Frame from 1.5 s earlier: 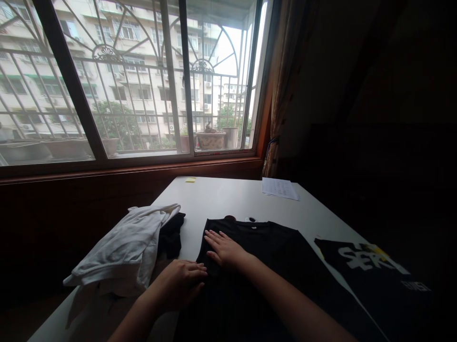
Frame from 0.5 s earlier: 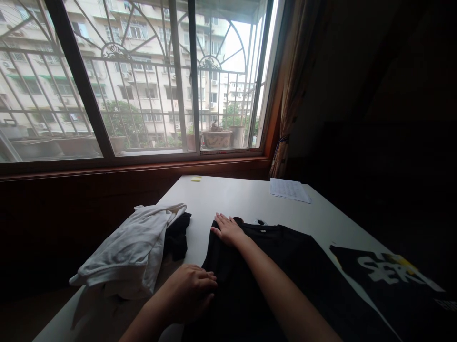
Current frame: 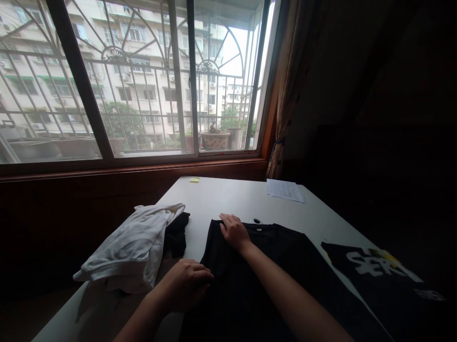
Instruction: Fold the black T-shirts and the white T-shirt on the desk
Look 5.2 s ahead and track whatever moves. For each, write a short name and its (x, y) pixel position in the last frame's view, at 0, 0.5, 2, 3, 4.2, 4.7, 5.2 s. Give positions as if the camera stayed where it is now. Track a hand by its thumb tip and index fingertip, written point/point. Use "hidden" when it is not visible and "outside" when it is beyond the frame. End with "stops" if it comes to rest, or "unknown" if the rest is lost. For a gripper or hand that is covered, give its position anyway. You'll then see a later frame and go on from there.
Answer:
black Nike T-shirt: (266, 312) (265, 324) (263, 329) (262, 336) (261, 333) (262, 335) (259, 329)
left hand: (207, 287)/(217, 283) (218, 291)/(228, 270) (213, 282)/(218, 259) (229, 244)/(227, 232) unknown
right hand: (222, 225)/(219, 216) (290, 247)/(295, 233) (280, 246)/(283, 233) (282, 253)/(286, 239) (283, 253)/(285, 239) (281, 253)/(284, 238) (275, 247)/(278, 233)

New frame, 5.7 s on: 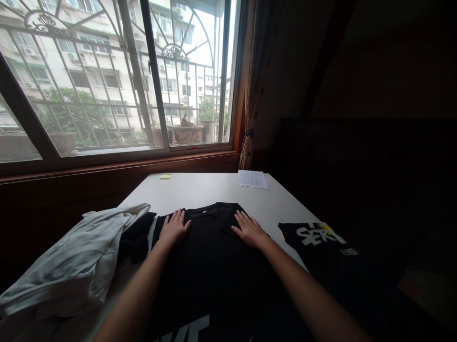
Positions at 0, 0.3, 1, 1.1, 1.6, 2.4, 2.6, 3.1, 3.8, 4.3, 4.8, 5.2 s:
black Nike T-shirt: (220, 300) (220, 292) (222, 280) (222, 280) (225, 280) (233, 283) (235, 284) (236, 279) (234, 273) (227, 271) (228, 270) (227, 274)

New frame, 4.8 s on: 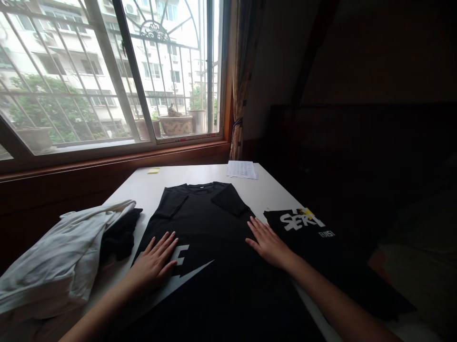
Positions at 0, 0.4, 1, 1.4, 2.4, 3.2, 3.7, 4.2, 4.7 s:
black Nike T-shirt: (213, 259) (211, 263) (211, 269) (212, 267) (210, 254) (209, 259) (208, 261) (207, 267) (207, 269)
left hand: (175, 263)/(179, 239) (171, 275)/(177, 249) (167, 282)/(176, 256) (193, 261)/(198, 244) (205, 245)/(209, 227) unknown
right hand: (247, 241)/(248, 223) (241, 244)/(241, 224) (248, 238)/(249, 222) (249, 234)/(248, 219) (247, 242)/(244, 224) (238, 281)/(234, 251) unknown

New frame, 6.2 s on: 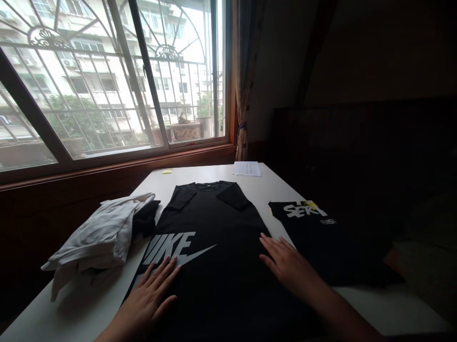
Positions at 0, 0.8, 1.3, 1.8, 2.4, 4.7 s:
black Nike T-shirt: (216, 245) (216, 244) (221, 244) (247, 248) (250, 249) (252, 254)
left hand: (173, 296)/(181, 268) (176, 296)/(183, 268) (179, 300)/(188, 273) (192, 292)/(207, 272) (180, 234)/(182, 223) (198, 212)/(196, 202)
right hand: (261, 258)/(257, 240) (261, 245)/(259, 227) (294, 270)/(284, 246) (325, 227)/(325, 218) (333, 238)/(337, 227) (303, 205)/(300, 198)

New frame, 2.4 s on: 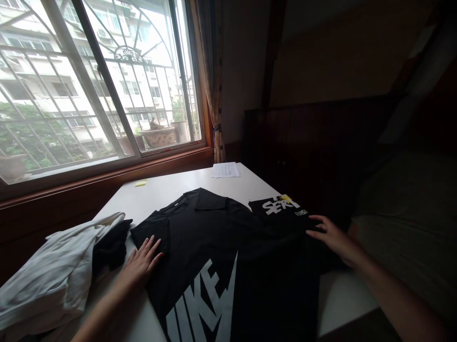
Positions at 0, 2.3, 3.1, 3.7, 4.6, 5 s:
black Nike T-shirt: (234, 256) (237, 261) (212, 244) (209, 248) stops
left hand: (158, 255)/(159, 241) (176, 225)/(175, 215) (152, 211)/(152, 207) (107, 321)/(116, 286) (114, 307)/(118, 278) (117, 304)/(126, 279)
right hand: (307, 230)/(309, 218) (278, 202)/(275, 195) (205, 227)/(202, 224) (181, 302)/(171, 285) (186, 289)/(170, 278) (168, 336)/(171, 328)

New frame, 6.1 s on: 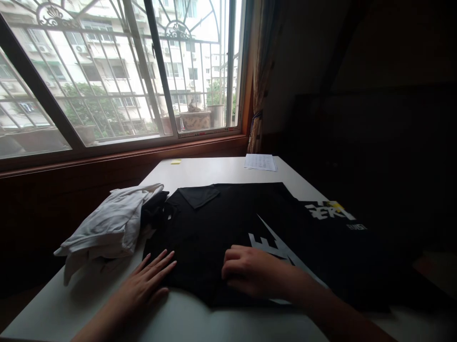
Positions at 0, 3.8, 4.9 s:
black Nike T-shirt: (244, 236) (236, 230) (230, 230)
left hand: (165, 287)/(176, 263) (178, 207)/(177, 207) (175, 211)/(175, 210)
right hand: (233, 283)/(226, 287) (294, 187)/(293, 186) (225, 205)/(226, 202)

